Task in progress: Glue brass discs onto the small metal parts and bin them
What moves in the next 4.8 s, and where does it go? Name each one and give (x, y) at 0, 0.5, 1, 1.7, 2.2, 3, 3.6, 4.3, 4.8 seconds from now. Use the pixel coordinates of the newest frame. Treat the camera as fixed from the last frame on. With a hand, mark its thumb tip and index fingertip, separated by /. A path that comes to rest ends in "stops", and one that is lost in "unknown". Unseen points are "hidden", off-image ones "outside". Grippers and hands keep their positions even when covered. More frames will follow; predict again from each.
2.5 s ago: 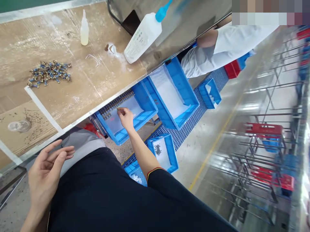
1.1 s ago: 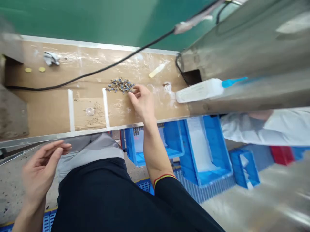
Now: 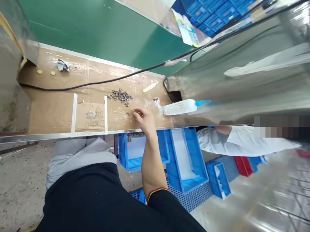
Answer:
small metal part: hidden (127, 116) (119, 113) (114, 115) (94, 115) (92, 118) (93, 118) (93, 122) (83, 132)
brass disc: hidden hidden hidden (77, 129) (77, 128) (77, 129) (77, 129) (80, 131) (82, 133)
right hand: (133, 113)/(131, 112) (128, 116)/(127, 116) (121, 114)/(119, 112) (115, 116)/(113, 115) (98, 116)/(95, 116) (98, 119)/(90, 118) (97, 118)/(92, 119) (97, 122)/(92, 122) (89, 132)/(83, 133)

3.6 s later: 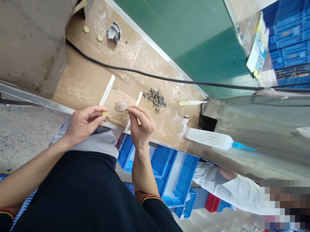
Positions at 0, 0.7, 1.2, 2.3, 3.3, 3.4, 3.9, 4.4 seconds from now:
small metal part: (126, 110) (130, 116) (117, 123) (115, 130) (125, 136) (125, 135) (154, 147) (141, 142)
brass disc: (105, 114) (108, 118) (113, 123) (115, 129) (125, 132) (125, 133) (155, 146) hidden
left hand: (109, 117)/(108, 111) (113, 121)/(111, 115) (115, 127)/(118, 119) (113, 129)/(119, 126) (122, 134)/(127, 128) (125, 134)/(127, 124) (134, 145)/(130, 129) (129, 144)/(124, 129)
right hand: (132, 111)/(125, 110) (133, 118)/(130, 117) (121, 126)/(118, 125) (118, 137)/(116, 136) (127, 134)/(129, 133) (129, 136)/(131, 133) (153, 147)/(152, 144) (142, 138)/(141, 140)

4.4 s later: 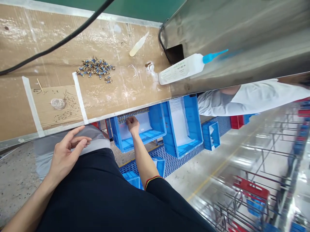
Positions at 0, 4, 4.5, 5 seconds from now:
small metal part: hidden (56, 112) (47, 123) (21, 153)
brass disc: hidden hidden (17, 155) (28, 152)
right hand: (126, 116)/(127, 118) (59, 111)/(57, 111) (53, 122)/(45, 122) (36, 148)/(10, 155)

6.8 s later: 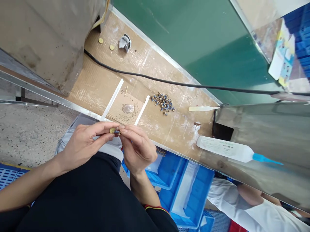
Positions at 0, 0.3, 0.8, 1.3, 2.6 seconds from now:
small metal part: (117, 131) (117, 132) (116, 132) (115, 132) (136, 147)
brass disc: (112, 131) (113, 131) (113, 131) (115, 130) (136, 145)
left hand: (114, 134)/(122, 125) (115, 134)/(123, 125) (113, 134)/(121, 125) (110, 131)/(119, 125) (139, 148)/(144, 133)
right hand: (120, 133)/(121, 131) (121, 133)/(120, 131) (121, 134)/(120, 132) (117, 138)/(118, 136) (133, 146)/(136, 146)

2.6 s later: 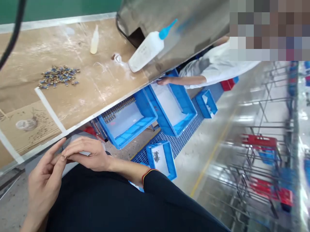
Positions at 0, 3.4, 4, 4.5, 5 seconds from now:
right hand: (65, 159)/(63, 158) (27, 134)/(24, 137) (28, 136)/(24, 139) (26, 136)/(23, 139) (27, 135)/(20, 139)

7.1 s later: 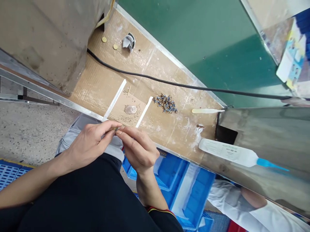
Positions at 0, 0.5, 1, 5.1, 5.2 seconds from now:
small metal part: (116, 130) (122, 138) (122, 137) hidden hidden
brass disc: (115, 129) (121, 134) hidden hidden hidden
left hand: (114, 131)/(123, 127) (118, 136)/(127, 122) (129, 136)/(126, 123) unknown
right hand: (122, 138)/(116, 133) (123, 132)/(121, 132) (125, 137)/(124, 135) (147, 116)/(146, 114) (144, 114)/(142, 112)

